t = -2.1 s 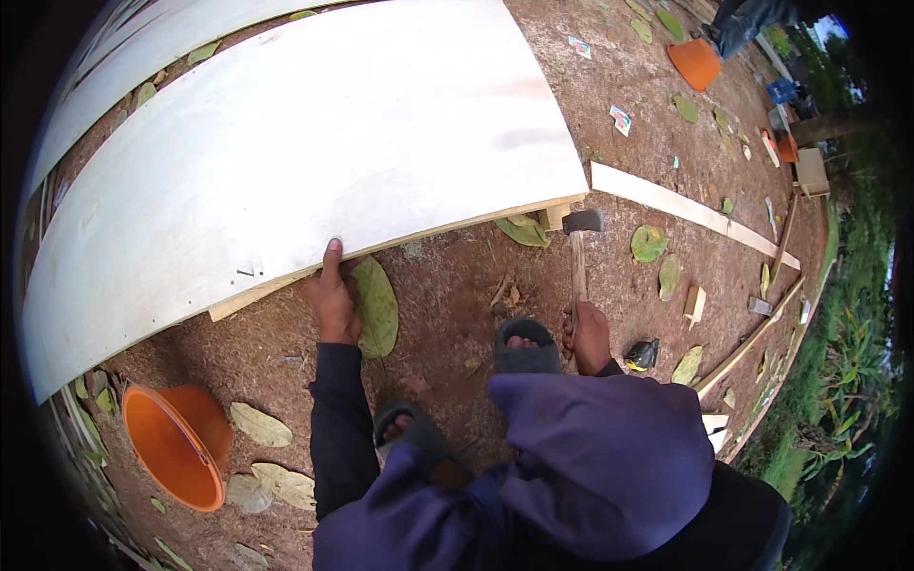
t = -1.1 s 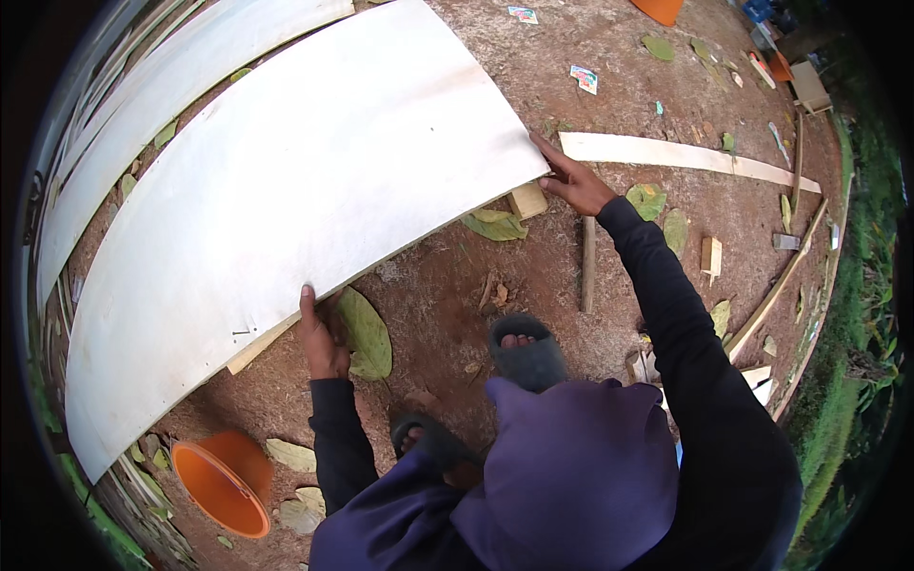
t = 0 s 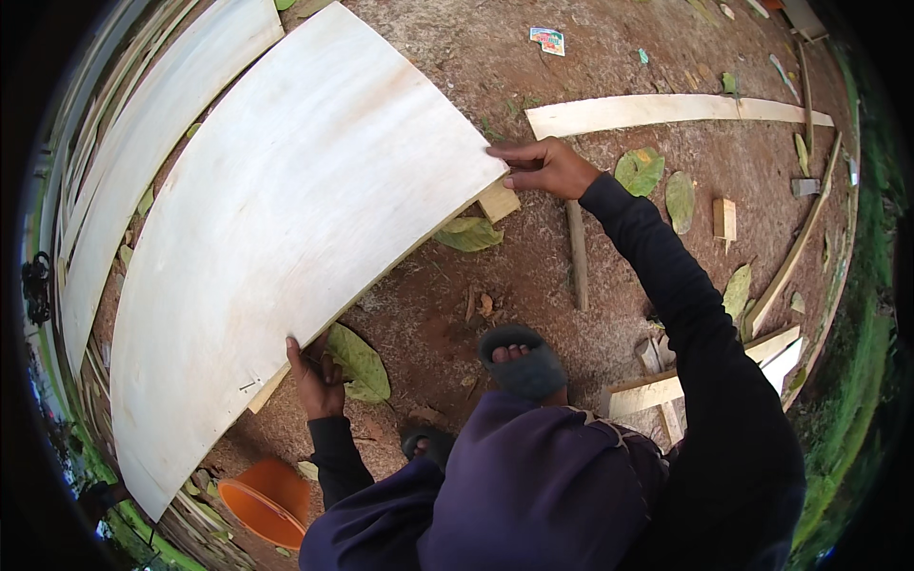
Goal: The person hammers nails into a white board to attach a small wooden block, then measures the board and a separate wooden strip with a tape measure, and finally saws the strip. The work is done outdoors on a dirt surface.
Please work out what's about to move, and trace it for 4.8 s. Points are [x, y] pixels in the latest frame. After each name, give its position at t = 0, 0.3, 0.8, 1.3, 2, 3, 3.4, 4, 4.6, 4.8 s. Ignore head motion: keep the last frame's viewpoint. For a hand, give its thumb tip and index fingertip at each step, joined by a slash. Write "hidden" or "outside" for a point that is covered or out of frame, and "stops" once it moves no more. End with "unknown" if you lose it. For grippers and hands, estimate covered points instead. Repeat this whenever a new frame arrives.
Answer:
metal nail: hidden hidden hidden [446, 264] [464, 219] [478, 153] [490, 155] stops
metal nail: hidden hidden hidden [455, 291] hidden [477, 186] hidden hidden hidden hidden
left hand: [286, 337]/[310, 328] [286, 339]/[308, 328] [380, 379]/[382, 369] [452, 273]/[454, 258] [457, 234]/[463, 230] [474, 165]/[490, 174] [486, 167]/[485, 163] [488, 168]/[484, 164] [483, 167]/[481, 161] [486, 168]/[487, 157]

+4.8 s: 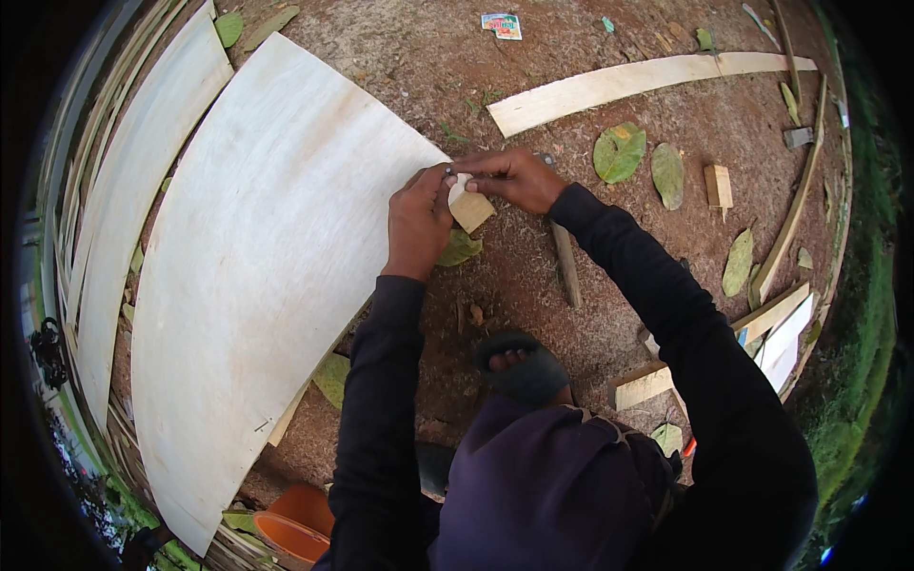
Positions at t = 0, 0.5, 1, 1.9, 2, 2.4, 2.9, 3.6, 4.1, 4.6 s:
hatchet with wooden handle: [560, 238] [553, 204] [525, 182] [504, 188] [500, 198] [501, 201] [490, 187] [782, 211] [680, 216] [524, 197]
left hand: [450, 179]/[450, 168] [450, 180]/[449, 172] [448, 177]/[449, 167] [453, 176]/[451, 172] [452, 178]/[448, 172] [406, 205]/[401, 204] [409, 206]/[405, 203] [413, 206]/[409, 203] [419, 201]/[418, 197] [427, 201]/[424, 198]
right hand: [470, 192]/[450, 168] [563, 261]/[575, 241] [560, 259]/[565, 258] [539, 253]/[558, 253] [537, 257]/[554, 259] [535, 257]/[553, 260] [544, 247]/[562, 244] [595, 264]/[596, 258] [571, 257]/[581, 241] [550, 252]/[569, 250]

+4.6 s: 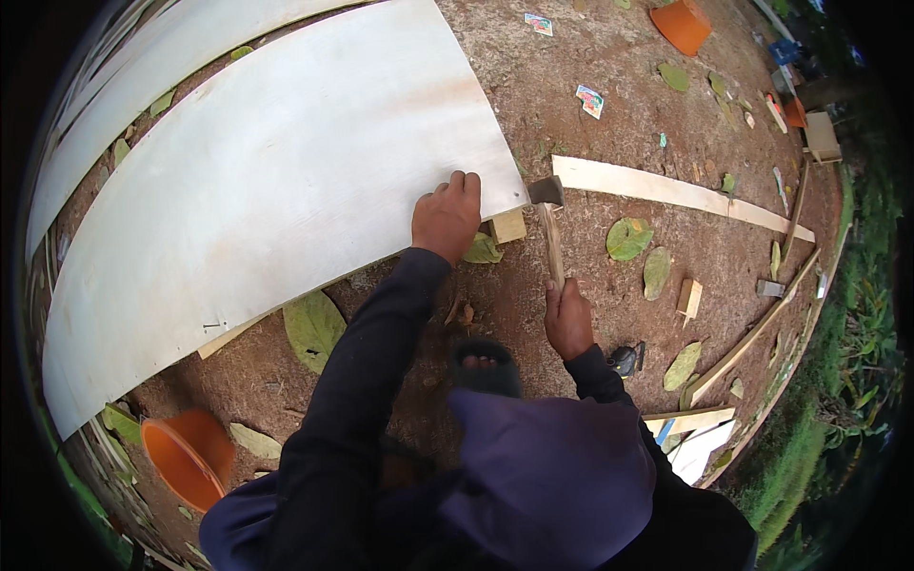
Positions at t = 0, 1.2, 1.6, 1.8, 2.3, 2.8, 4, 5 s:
hatchet with wooden handle: [551, 233] [595, 272] [595, 261] [592, 264] [570, 257] [542, 249] [120, 250] [250, 265]
metal nail: hidden hidden [304, 396] [263, 375] [213, 368] hidden hidden hidden
left hand: [468, 201]/[468, 197] [435, 354]/[434, 337] [311, 402]/[313, 400] [259, 379]/[265, 372] [195, 356]/[199, 345] [170, 296]/[153, 293] [174, 294]/[156, 291] [268, 336]/[271, 324]
right hand: [546, 286]/[559, 292] [585, 294]/[588, 284] [557, 273]/[559, 261] [547, 267]/[551, 254] [590, 276]/[607, 262] [548, 305]/[545, 292] [182, 341]/[212, 321] [283, 306]/[307, 311]

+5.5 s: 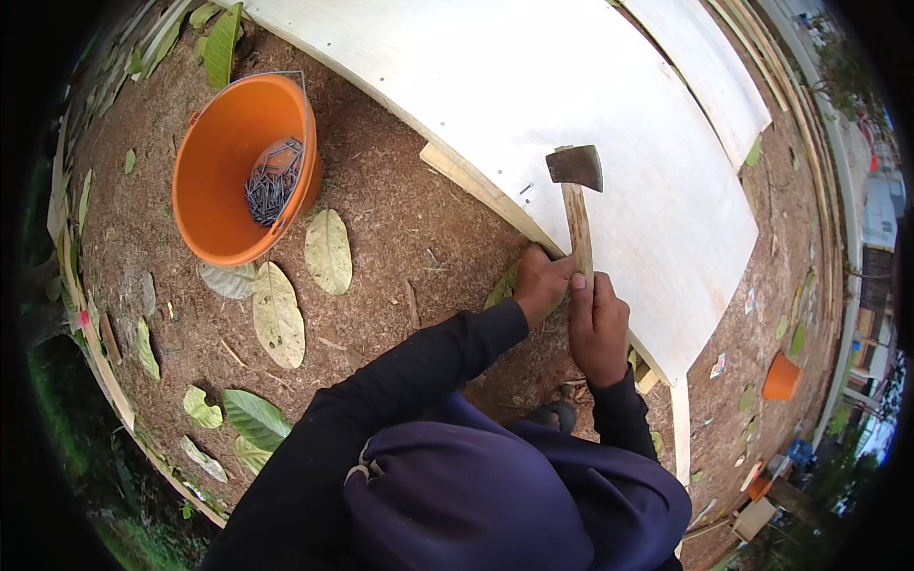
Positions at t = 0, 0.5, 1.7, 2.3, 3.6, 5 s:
hatchet with wooden handle: [577, 214] [742, 213] [820, 281] [584, 215] [554, 226] [577, 232]
left hand: [586, 254]/[579, 268] [592, 256]/[583, 264] [589, 255]/[576, 257] [589, 253]/[575, 258] [597, 283]/[585, 288] [603, 277]/[588, 271]
right hand: [579, 278]/[580, 293] [651, 281]/[633, 277] [720, 306]/[670, 290] [591, 273]/[595, 289] [567, 280]/[576, 293] [589, 279]/[596, 289]

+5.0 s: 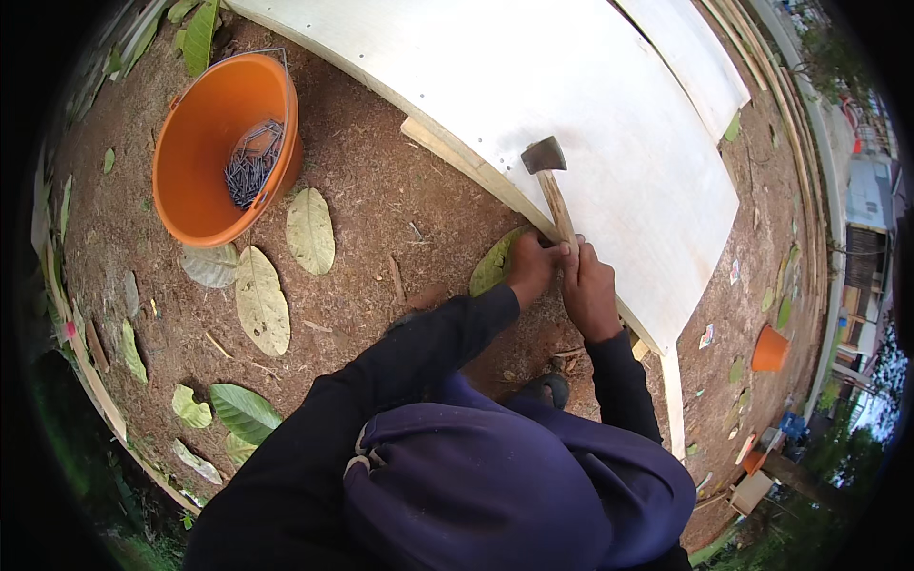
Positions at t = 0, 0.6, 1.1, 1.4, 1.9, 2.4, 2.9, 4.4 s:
hatchet with wooden handle: [554, 197] [578, 381] [573, 382] [573, 382] [573, 382] [573, 382] [573, 382] [573, 369]
small wooden block: hidden [643, 476] [615, 478] [633, 470] [570, 285] [569, 269] [567, 257] [565, 255]
large white board: [564, 89] [616, 152] [605, 172] [591, 112] [570, 101] [614, 135] [656, 146] [656, 146]
left hand: [582, 243]/[567, 239] [552, 223]/[543, 223] [523, 208]/[515, 213] [532, 251]/[516, 250] [514, 199]/[508, 205] [509, 187]/[502, 193] [513, 224]/[504, 220] [516, 206]/[520, 197]
right hand: [569, 243]/[576, 255] [565, 412]/[570, 415] [599, 477]/[608, 491] [620, 462]/[609, 467] [543, 303]/[559, 298] [515, 278]/[551, 277] [514, 258]/[541, 264] [572, 370]/[578, 373]

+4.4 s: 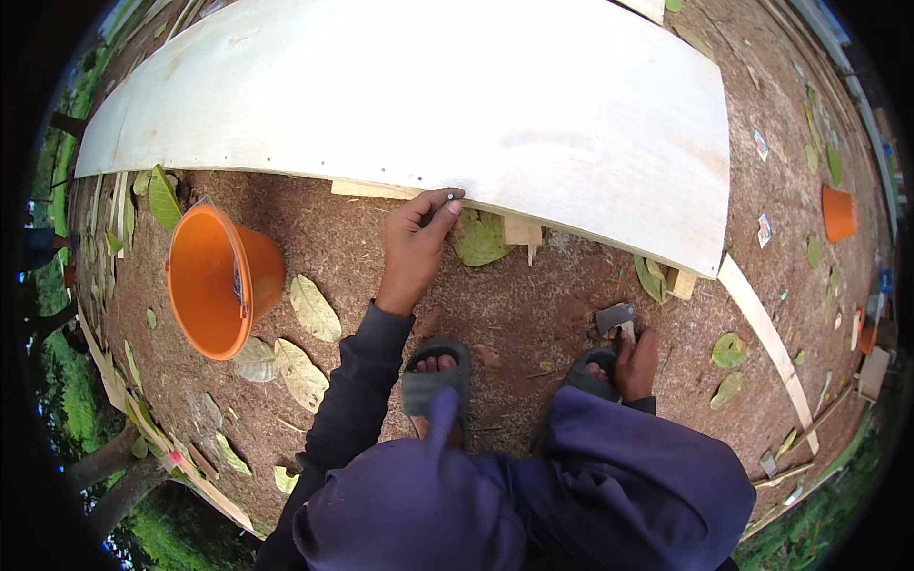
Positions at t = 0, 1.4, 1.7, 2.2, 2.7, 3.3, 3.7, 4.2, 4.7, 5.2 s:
hatchet with wooden handle: [626, 331] [584, 273] [558, 231] [554, 202] [557, 190] [555, 223] [717, 174] [718, 217] [676, 194] [606, 201]
metal nail: [451, 197] [511, 180] [503, 179] [508, 182] stops
left hand: [456, 208]/[460, 196] [505, 186]/[505, 178] [500, 185]/[499, 177] [500, 188]/[502, 180] [497, 191]/[498, 183] [454, 142]/[463, 124] [446, 136]/[448, 109] [453, 137]/[454, 111] stops
right hand: [625, 332]/[635, 333] [591, 322]/[589, 300] [580, 287]/[582, 267] [574, 262]/[580, 260] [575, 266]/[580, 247] [572, 276]/[576, 272] [626, 258]/[621, 236] [630, 268]/[622, 250] [631, 262]/[626, 249] [631, 257]/[627, 249]

